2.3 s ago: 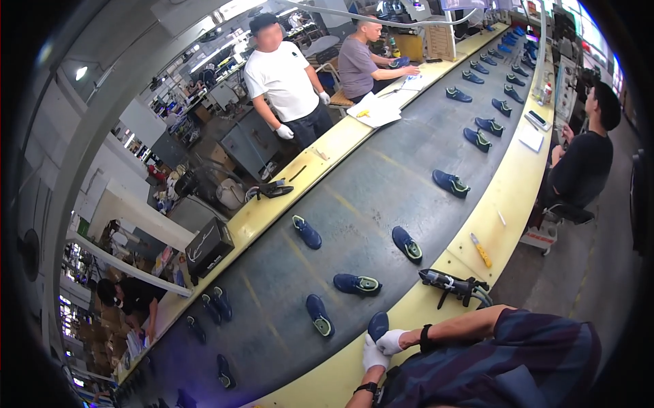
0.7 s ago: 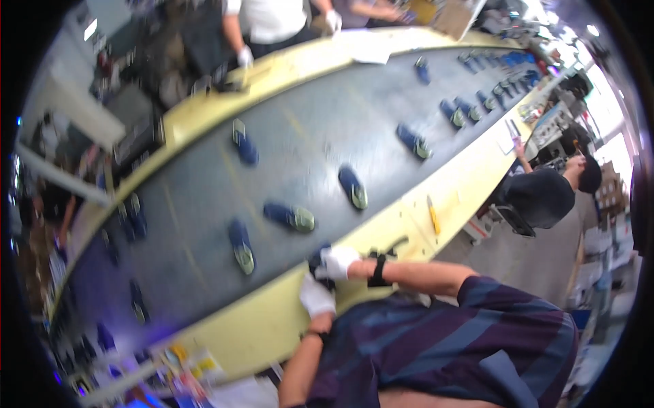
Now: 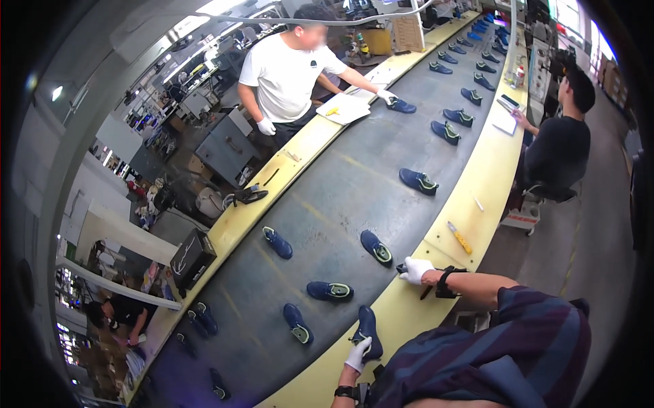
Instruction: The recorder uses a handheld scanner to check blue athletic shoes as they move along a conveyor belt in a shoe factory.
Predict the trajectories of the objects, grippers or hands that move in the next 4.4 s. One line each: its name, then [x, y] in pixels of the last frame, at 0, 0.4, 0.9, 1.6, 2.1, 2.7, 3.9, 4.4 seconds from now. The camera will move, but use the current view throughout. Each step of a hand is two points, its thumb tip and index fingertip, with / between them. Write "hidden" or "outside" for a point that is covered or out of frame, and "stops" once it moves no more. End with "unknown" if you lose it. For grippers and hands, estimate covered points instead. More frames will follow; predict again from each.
navy athletic shoe with green lining: [368, 333] [360, 318] [365, 312] [346, 323] [344, 317] [354, 326] [319, 352] [254, 356]
left hand: [370, 340]/[372, 337] [358, 332]/[364, 326] [376, 326]/[360, 314] [325, 321]/[356, 315] [321, 310]/[344, 301] [340, 324]/[362, 317] [312, 357]/[330, 346] [259, 371]/[269, 361]
right hand: [401, 277]/[409, 266] [402, 274]/[408, 265] [357, 291]/[351, 301] [375, 310]/[372, 302] [360, 323]/[354, 305] [396, 270]/[399, 263] [402, 283]/[408, 272] [409, 275]/[411, 267]

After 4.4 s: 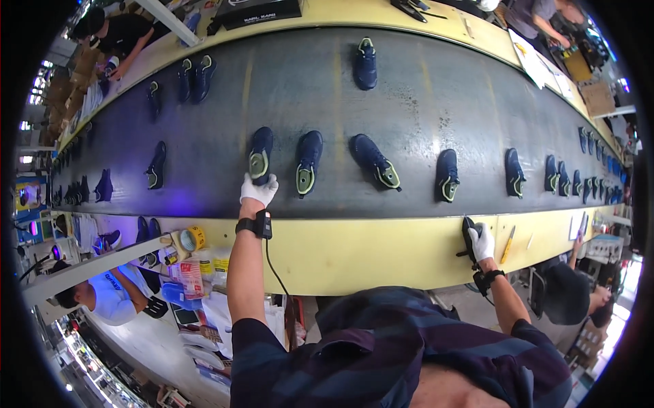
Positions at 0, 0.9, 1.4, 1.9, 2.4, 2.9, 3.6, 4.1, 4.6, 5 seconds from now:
navy athletic shoe with green lining: [261, 155] [259, 185] stops
navy athletic shoe with green lining: [308, 162] [323, 172] [396, 202] [453, 209] [466, 221] [416, 223] [412, 220] [409, 241] [402, 261] [400, 271]
left hand: [244, 172]/[265, 169] [336, 177]/[322, 170] [407, 236]/[400, 218] [473, 268]/[470, 228] [464, 266]/[481, 235] [418, 255]/[416, 224] [411, 249]/[404, 222] [427, 216]/[431, 216] [423, 229]/[421, 225] [420, 239]/[417, 236]
right hand: [471, 230]/[477, 226] [470, 227]/[476, 224] [472, 234]/[479, 222] [492, 250]/[497, 242] [485, 285]/[492, 273] [421, 257]/[425, 247] [413, 252]/[411, 246] [433, 270]/[433, 264] [427, 297]/[434, 285] [421, 306]/[428, 297]

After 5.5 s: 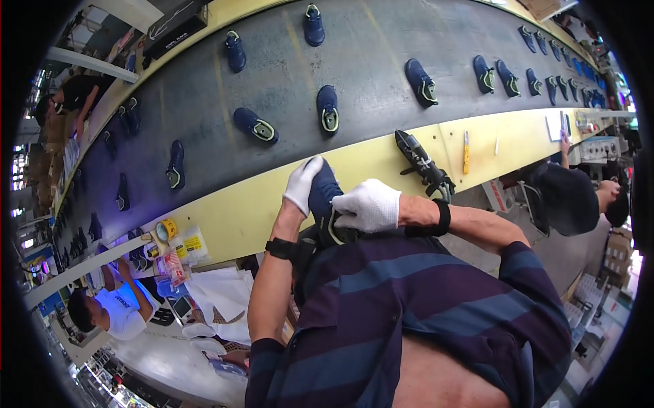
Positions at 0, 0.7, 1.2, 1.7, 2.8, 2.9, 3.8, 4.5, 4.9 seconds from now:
navy athletic shoe with green lining: [328, 202] [335, 161] [327, 161] [349, 185] [350, 161] [344, 162] [225, 173] [185, 161] [185, 161]
navy athletic shoe with green lining: [255, 125] [255, 125] [255, 125] [255, 125] [255, 125] [255, 125] [255, 125] [255, 125] [211, 112]
black handheld scanner tool: [417, 156] [417, 156] [417, 156] [417, 156] [403, 157] [379, 161] [411, 160] [412, 165] [408, 160]
left hand: [319, 161]/[329, 164] [307, 151]/[336, 150] [305, 139]/[341, 152] [326, 155]/[345, 171] [336, 142]/[358, 153] [342, 147]/[358, 147] [218, 185]/[246, 164] [189, 189]/[206, 176] [253, 137]/[229, 147]
right hand: [340, 224]/[351, 213] [389, 190]/[391, 184] [382, 201]/[383, 195] [362, 169]/[370, 163] [394, 168]/[405, 165] [370, 182]/[381, 172] [405, 153]/[414, 151] stops

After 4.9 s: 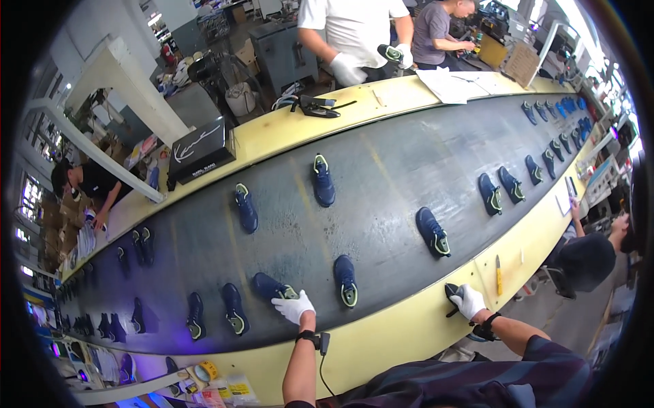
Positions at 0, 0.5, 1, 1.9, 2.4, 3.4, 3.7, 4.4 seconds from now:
navy athletic shoe with green lining: [274, 290] [331, 323] [404, 329] [407, 325] [411, 351] [417, 374] [414, 370] [406, 378]
black handheld scanner tool: [457, 298] [458, 293] [473, 306] stops
left hand: [301, 292]/[275, 300] [337, 335]/[331, 323] [402, 341]/[392, 328] [403, 345]/[396, 324] [408, 307]/[414, 311] [400, 351]/[412, 348] [397, 367]/[413, 359] [370, 362]/[419, 368]
right hand: [454, 296]/[462, 291] [454, 295]/[461, 288] [406, 344]/[401, 333] [408, 340]/[412, 334] [427, 356]/[433, 347] [439, 385]/[441, 379] [457, 367]/[456, 362] [451, 368]/[450, 364]

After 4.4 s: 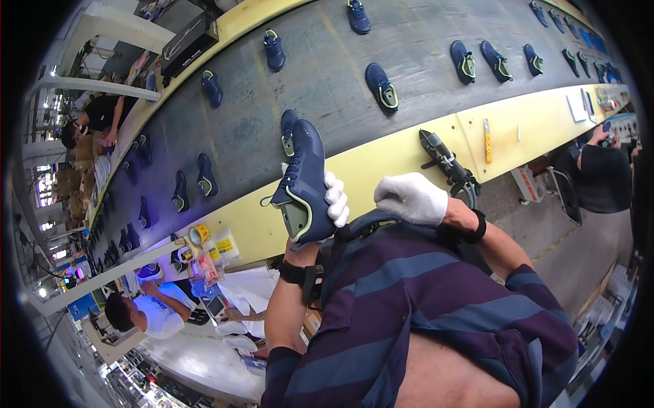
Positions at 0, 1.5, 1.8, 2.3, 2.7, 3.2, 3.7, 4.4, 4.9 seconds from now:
navy athletic shoe with green lining: [304, 183] [352, 144] [356, 158] [258, 177] [215, 152] [213, 166] stops
navy athletic shoe with green lining: [289, 128] [289, 128] [289, 128] [289, 128] [289, 128] [289, 128] [252, 109] [360, 89] [489, 72]
black handheld scanner tool: [441, 156] [390, 153] [406, 145] [430, 138] [426, 141] [428, 138] [431, 140] [445, 147] [445, 147]
left hand: [284, 170]/[327, 179] [334, 127]/[361, 127] [342, 142]/[368, 153] [247, 181]/[269, 177] [211, 167]/[226, 159] [262, 153]/[255, 159] [296, 140]/[272, 135] [356, 146]/[346, 125] [342, 123]/[367, 122]
right hand: [383, 204]/[382, 199] [383, 177]/[395, 161] [397, 161]/[411, 154] [422, 137]/[432, 134] [421, 139]/[432, 137] [423, 137]/[434, 134] [426, 138]/[436, 135] [382, 141]/[382, 128] [393, 142]/[384, 115]

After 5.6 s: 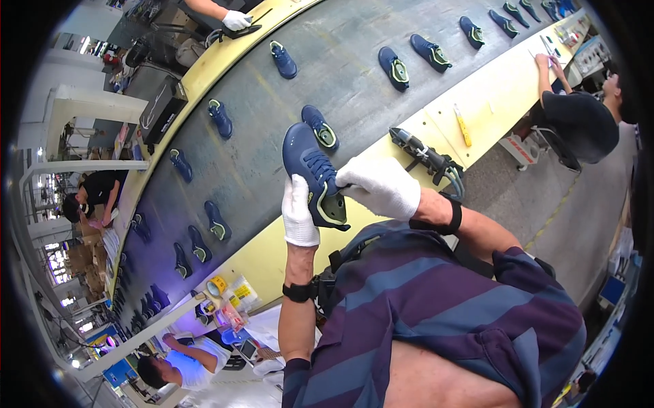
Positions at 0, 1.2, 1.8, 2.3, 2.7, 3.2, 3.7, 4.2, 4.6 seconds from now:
navy athletic shoe with green lining: [314, 175] [323, 188] [340, 200] [335, 203] [323, 201] [329, 191] [326, 182] [266, 199] [266, 195]
black handheld scanner tool: [417, 150] [417, 150] [417, 150] [417, 150] [403, 142] [390, 159] [374, 167] [417, 142] [421, 142]
left hand: [292, 175]/[307, 161] [313, 181]/[329, 176] [336, 168]/[343, 168] [322, 190]/[348, 189] [304, 186]/[334, 194] [310, 184]/[332, 182] [309, 174]/[336, 174] [263, 211]/[285, 193] [256, 205]/[278, 193]
right hand: [347, 192]/[340, 184] [357, 200]/[355, 189] [365, 214]/[365, 207] [353, 224]/[353, 215] [390, 138]/[392, 128] [383, 174]/[394, 165] [366, 183]/[381, 174] [406, 147]/[416, 141] [408, 145]/[417, 140]

